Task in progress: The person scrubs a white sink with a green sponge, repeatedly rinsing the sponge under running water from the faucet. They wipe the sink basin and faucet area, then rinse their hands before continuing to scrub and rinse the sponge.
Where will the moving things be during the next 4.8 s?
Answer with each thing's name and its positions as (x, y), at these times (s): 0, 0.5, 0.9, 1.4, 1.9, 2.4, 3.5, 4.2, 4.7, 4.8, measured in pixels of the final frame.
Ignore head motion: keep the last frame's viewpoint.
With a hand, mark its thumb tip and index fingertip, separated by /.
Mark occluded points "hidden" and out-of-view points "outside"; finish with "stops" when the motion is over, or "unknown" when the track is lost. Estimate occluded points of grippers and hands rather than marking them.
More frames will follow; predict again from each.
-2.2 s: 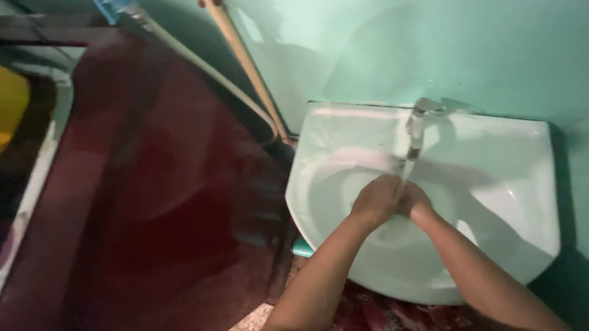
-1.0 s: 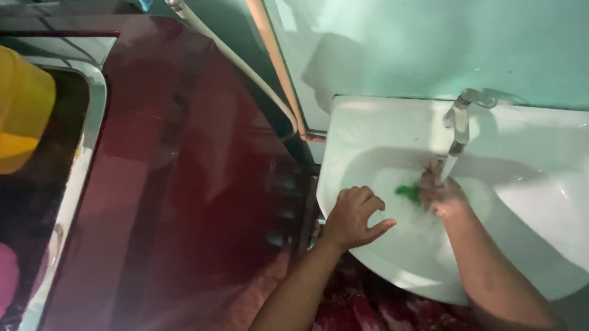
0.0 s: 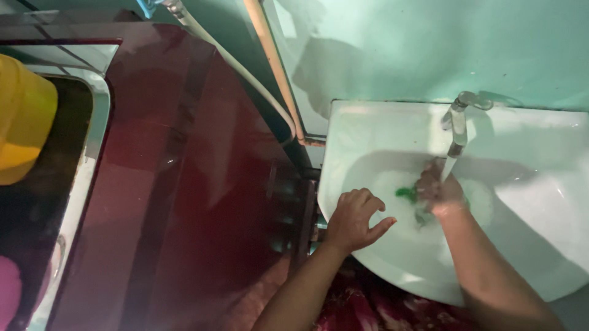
green scrub sponge: (409, 194) (409, 194) (409, 194) (409, 194) (409, 194) (402, 210) (417, 219) stops
left hand: (394, 221)/(380, 211) (394, 220)/(380, 210) (394, 219)/(380, 210) (393, 215)/(378, 208) (390, 210)/(379, 208) (391, 210)/(380, 206) (390, 209)/(379, 207) (385, 209)/(379, 208) stops
right hand: (435, 164)/(426, 168) (433, 165)/(425, 171) (433, 172)/(432, 179) (458, 113)/(455, 120) (463, 167)/(455, 164) (423, 239)/(404, 213) (434, 204)/(425, 197) (431, 160)/(434, 168) (435, 158)/(467, 127) (434, 164)/(456, 144)

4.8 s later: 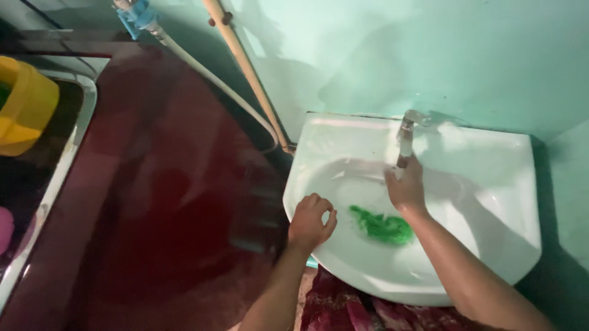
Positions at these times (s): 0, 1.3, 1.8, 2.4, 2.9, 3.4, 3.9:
left hand: (333, 213)/(329, 210) (320, 185)/(318, 184) (321, 187)/(316, 188) stops
right hand: (386, 173)/(407, 154) (409, 176)/(403, 178) (390, 165)/(385, 166) (405, 179)/(401, 175) (385, 151)/(380, 159) (404, 175)/(398, 177) (386, 178)/(382, 181)

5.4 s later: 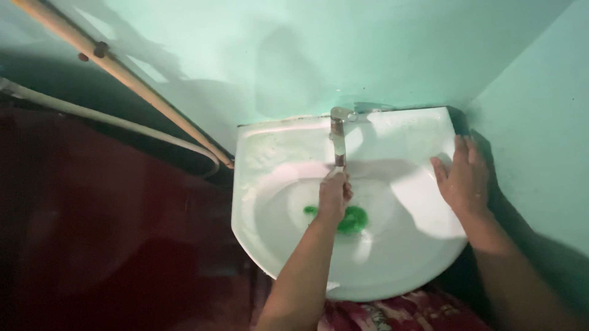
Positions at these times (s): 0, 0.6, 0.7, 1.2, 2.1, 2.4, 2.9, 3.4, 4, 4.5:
left hand: (343, 174)/(347, 173) (337, 174)/(341, 174) (333, 170)/(337, 177) (329, 167)/(337, 168) (313, 119)/(321, 117) (290, 152)/(297, 152) (325, 176)/(331, 172) (315, 119)/(324, 115) (300, 182)/(306, 193) (296, 195)/(303, 211)
right hand: (433, 162)/(459, 139) (383, 173)/(400, 139) (380, 175)/(396, 140) (378, 178)/(397, 141) (377, 179)/(397, 139) (377, 179)/(396, 139) (377, 180)/(395, 139) (376, 179)/(395, 139) (340, 183)/(334, 182) (341, 168)/(336, 167)

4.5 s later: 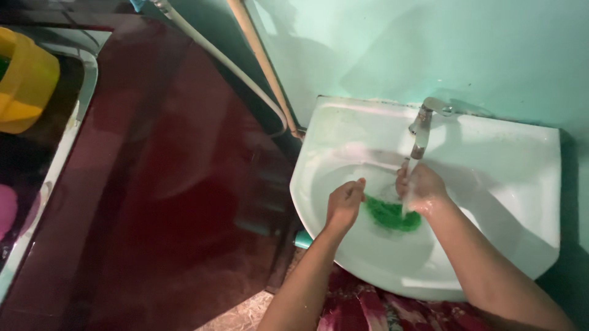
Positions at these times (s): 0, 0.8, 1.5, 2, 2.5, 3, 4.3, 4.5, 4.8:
left hand: (362, 180)/(362, 198) (364, 190)/(361, 189) (357, 192)/(356, 189) (359, 197)/(358, 195) (375, 211)/(374, 203) (388, 190)/(389, 156) (373, 180)/(386, 154) stops
right hand: (410, 170)/(406, 167) (442, 142)/(436, 143) (397, 132)/(391, 142) (420, 172)/(416, 172) (418, 170)/(416, 171) (530, 160)/(517, 158) (476, 177)/(493, 161) (446, 164)/(478, 143) (430, 178)/(455, 147)

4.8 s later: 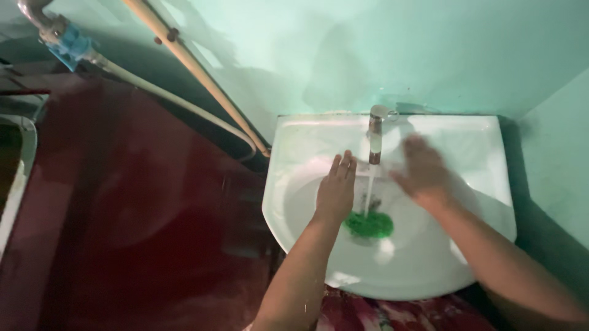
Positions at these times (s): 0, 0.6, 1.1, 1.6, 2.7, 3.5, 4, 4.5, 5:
green scrub sponge: (369, 224) (369, 224) (369, 224) (351, 227) (405, 141) (390, 138) (467, 173) (446, 229) (330, 226)
left hand: (342, 187)/(351, 159) (347, 193)/(347, 158) (335, 186)/(348, 161) (344, 181)/(349, 157) (342, 164)/(338, 145) (328, 178)/(330, 153) (334, 186)/(333, 164) (297, 212)/(299, 199) (300, 210)/(301, 203)
right hand: (391, 174)/(407, 142) (412, 167)/(440, 137) (382, 196)/(378, 188) (358, 232)/(341, 212) (412, 160)/(412, 150) (394, 158)/(395, 135) (464, 193)/(468, 165) (441, 249)/(442, 231) (342, 240)/(335, 229)

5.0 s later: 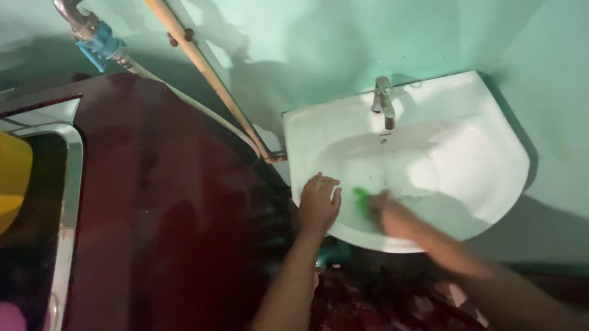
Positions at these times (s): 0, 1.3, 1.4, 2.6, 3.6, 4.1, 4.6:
green scrub sponge: (365, 202) (379, 173) (359, 177) (362, 194) (404, 125) (441, 93) (459, 95)
right hand: (378, 214)/(368, 206) (367, 203)/(373, 197) (353, 207)/(360, 204) (363, 205)/(362, 189) (415, 144)/(408, 117) (432, 120)/(442, 94) (459, 121)/(461, 97)

